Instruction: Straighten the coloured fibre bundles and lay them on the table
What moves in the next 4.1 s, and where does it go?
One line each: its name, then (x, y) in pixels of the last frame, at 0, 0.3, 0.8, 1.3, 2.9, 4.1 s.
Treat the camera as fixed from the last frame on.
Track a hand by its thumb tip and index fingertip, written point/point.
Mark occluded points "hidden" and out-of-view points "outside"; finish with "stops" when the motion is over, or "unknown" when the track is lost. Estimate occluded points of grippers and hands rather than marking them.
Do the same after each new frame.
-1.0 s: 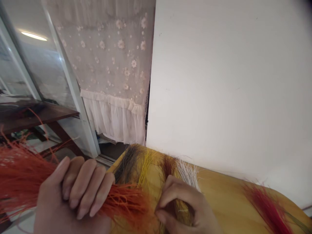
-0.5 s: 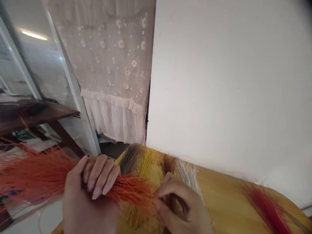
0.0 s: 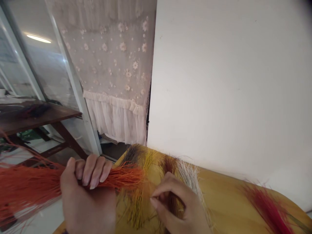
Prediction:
orange fibre bundle: (53, 182) (45, 190) (42, 195) (46, 184) (133, 149) (170, 158)
left hand: (86, 154)/(80, 181) (78, 158)/(71, 188) (79, 160)/(71, 192) (83, 155)/(76, 182) (140, 142)/(151, 153) (182, 167)/(170, 178)
right hand: (154, 200)/(152, 203) (155, 193)/(151, 198) (152, 197)/(151, 206) (156, 195)/(156, 202) (161, 181)/(159, 191) (218, 179)/(218, 179)

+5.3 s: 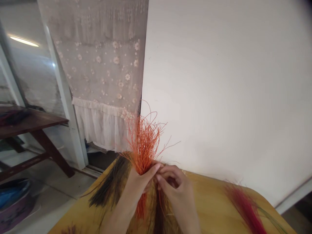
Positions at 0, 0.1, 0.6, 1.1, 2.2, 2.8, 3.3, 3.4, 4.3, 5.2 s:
orange fibre bundle: (143, 159) (143, 159) (114, 153) (129, 155) (64, 172) (57, 176) (57, 183) (63, 181) outside hidden
left hand: (162, 164)/(160, 166) (160, 162)/(157, 167) (131, 147)/(124, 159) (144, 153)/(142, 163) (94, 155)/(88, 176) (91, 157)/(82, 179) (91, 158)/(83, 183) (97, 157)/(90, 182) (174, 230)/outside unknown
right hand: (159, 174)/(160, 174) (157, 175)/(156, 175) (139, 197)/(136, 197) (144, 184)/(141, 185) (147, 191)/(139, 180) (143, 190)/(142, 191) (142, 190)/(142, 195) (141, 189)/(142, 194) outside/(179, 226) unknown

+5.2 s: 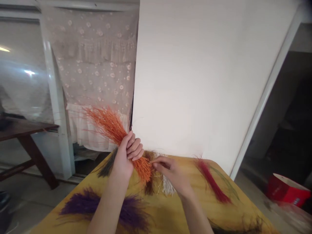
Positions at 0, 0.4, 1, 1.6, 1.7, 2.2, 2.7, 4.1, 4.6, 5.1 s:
orange fibre bundle: (121, 138) (157, 141) (172, 146) (188, 144) (189, 144) (190, 144) (209, 148) (260, 177) (266, 168) (241, 166)
left hand: (137, 133)/(128, 148) (164, 146)/(160, 151) (174, 160)/(174, 157) (181, 164)/(174, 173) (181, 164)/(174, 173) (179, 164)/(173, 173) (185, 169)/(184, 175) (187, 174)/(190, 176) (162, 149)/(163, 143) (139, 134)/(135, 132)
right hand: (155, 162)/(153, 162) (153, 158)/(155, 146) (164, 147)/(158, 151) (182, 139)/(181, 152) (182, 139)/(183, 152) (181, 140)/(186, 155) (196, 141)/(201, 157) (276, 172)/(259, 189) (254, 152)/(249, 176) (231, 154)/(231, 165)

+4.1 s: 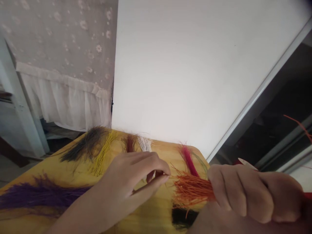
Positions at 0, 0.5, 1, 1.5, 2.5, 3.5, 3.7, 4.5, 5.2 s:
orange fibre bundle: (288, 198) (288, 178) (233, 162) (187, 136) (180, 135) (202, 137) (206, 137) (204, 142) (209, 150)
left hand: (165, 176)/(169, 179) (134, 135)/(137, 127) (105, 110)/(99, 107) (110, 116)/(108, 116) (148, 132)/(152, 131) (164, 149)/(168, 150) (168, 154)/(171, 159) (166, 162)/(170, 163) (154, 157)/(159, 153)
right hand: outside/(275, 211) (274, 151)/(253, 182) (223, 146)/(222, 159) (176, 127)/(164, 128) (170, 127)/(163, 133) (190, 127)/(186, 140) (192, 128)/(190, 143) (192, 130)/(193, 149) (192, 134)/(194, 156)

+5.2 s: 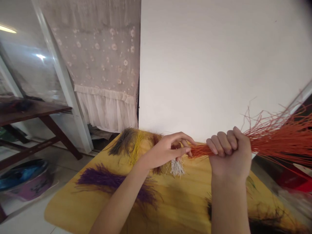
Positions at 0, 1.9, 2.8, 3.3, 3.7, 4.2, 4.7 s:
orange fibre bundle: (253, 143) hidden hidden (270, 135) (264, 141) (252, 139) (265, 146)

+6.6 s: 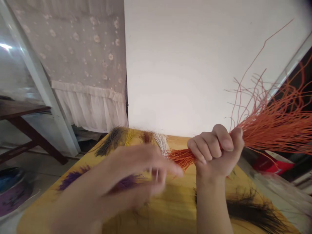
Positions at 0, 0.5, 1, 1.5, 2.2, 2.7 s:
orange fibre bundle: (249, 133) (256, 147) (255, 145) (258, 145) (260, 145) (265, 147)
left hand: (157, 174)/(163, 170) (168, 164)/(168, 165) (162, 159)/(163, 159) (170, 161)/(170, 163) (169, 163)/(171, 164) (173, 167)/(167, 169)
right hand: (245, 125)/(228, 153) (267, 148)/(243, 173) (265, 149)/(246, 176) (265, 150)/(241, 175) (276, 151)/(243, 167) (290, 146)/(246, 167)

